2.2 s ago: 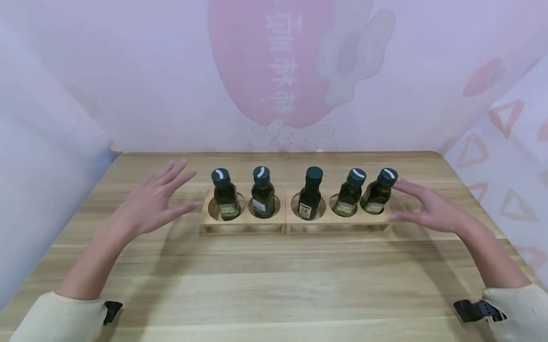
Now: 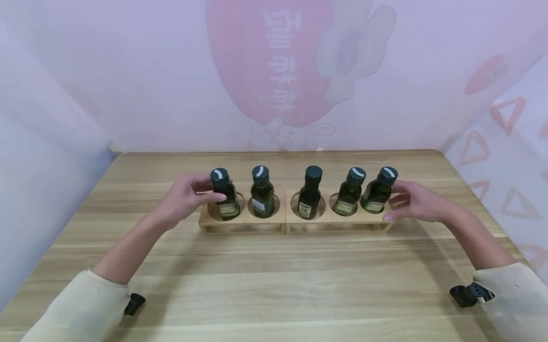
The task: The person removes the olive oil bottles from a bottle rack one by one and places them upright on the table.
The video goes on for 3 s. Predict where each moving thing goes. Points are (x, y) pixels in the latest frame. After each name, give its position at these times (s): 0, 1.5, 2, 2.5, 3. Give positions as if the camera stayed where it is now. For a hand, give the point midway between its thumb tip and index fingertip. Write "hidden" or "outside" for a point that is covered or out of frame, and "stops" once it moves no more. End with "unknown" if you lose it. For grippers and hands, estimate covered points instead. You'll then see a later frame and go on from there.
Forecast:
dark green olive oil bottle: (224, 195) (221, 192) (216, 181) (215, 172) (212, 163)
left hand: (220, 190) (216, 187) (208, 174) (205, 164) (203, 154)

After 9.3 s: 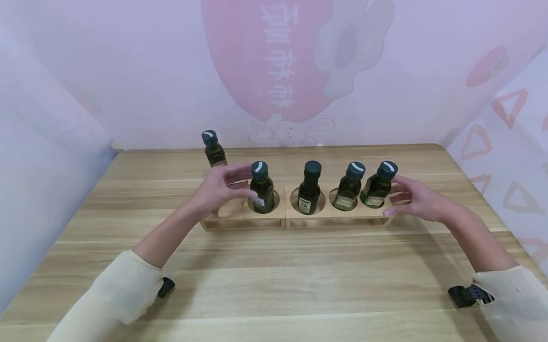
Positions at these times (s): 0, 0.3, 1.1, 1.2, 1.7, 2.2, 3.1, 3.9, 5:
dark green olive oil bottle: (261, 188) (261, 188) (261, 188) (261, 188) (262, 188) (261, 188) (261, 188) (258, 180) (256, 163)
left hand: (247, 181) (252, 184) (258, 189) (257, 189) (257, 189) (256, 189) (256, 187) (253, 178) (251, 160)

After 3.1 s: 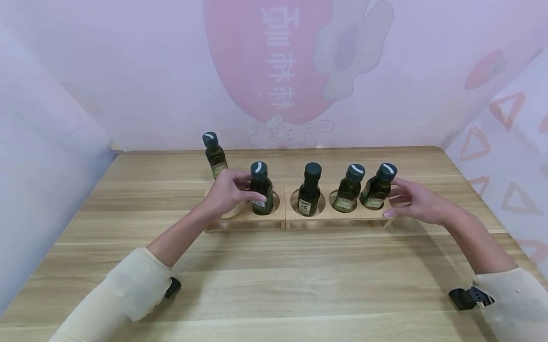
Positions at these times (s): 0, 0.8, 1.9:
dark green olive oil bottle: (261, 189) (258, 181) (257, 164)
left hand: (256, 189) (253, 180) (252, 162)

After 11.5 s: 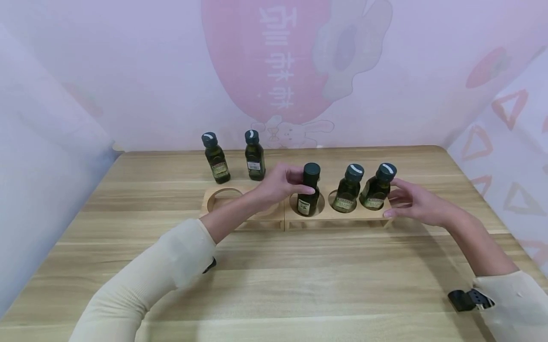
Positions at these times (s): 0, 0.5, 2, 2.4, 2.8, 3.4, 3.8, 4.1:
dark green olive oil bottle: (308, 191) (308, 191) (309, 191) (309, 190) (308, 187) (308, 180) (308, 176) (308, 174)
left hand: (305, 185) (305, 183) (305, 178) (305, 176) (304, 173) (304, 164) (305, 159) (305, 156)

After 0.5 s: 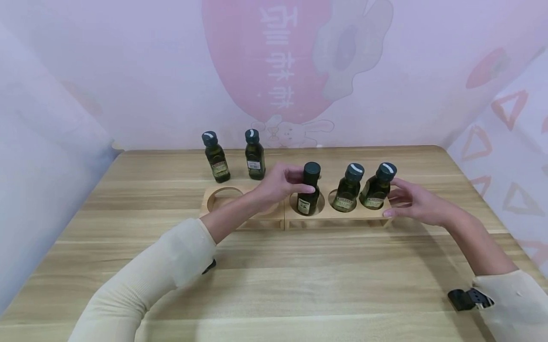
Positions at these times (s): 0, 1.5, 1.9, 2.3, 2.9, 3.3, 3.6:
dark green olive oil bottle: (308, 190) (309, 190) (309, 189) (309, 187) (308, 180) (308, 175) (308, 173)
left hand: (305, 182) (305, 177) (305, 176) (305, 172) (305, 164) (305, 159) (305, 156)

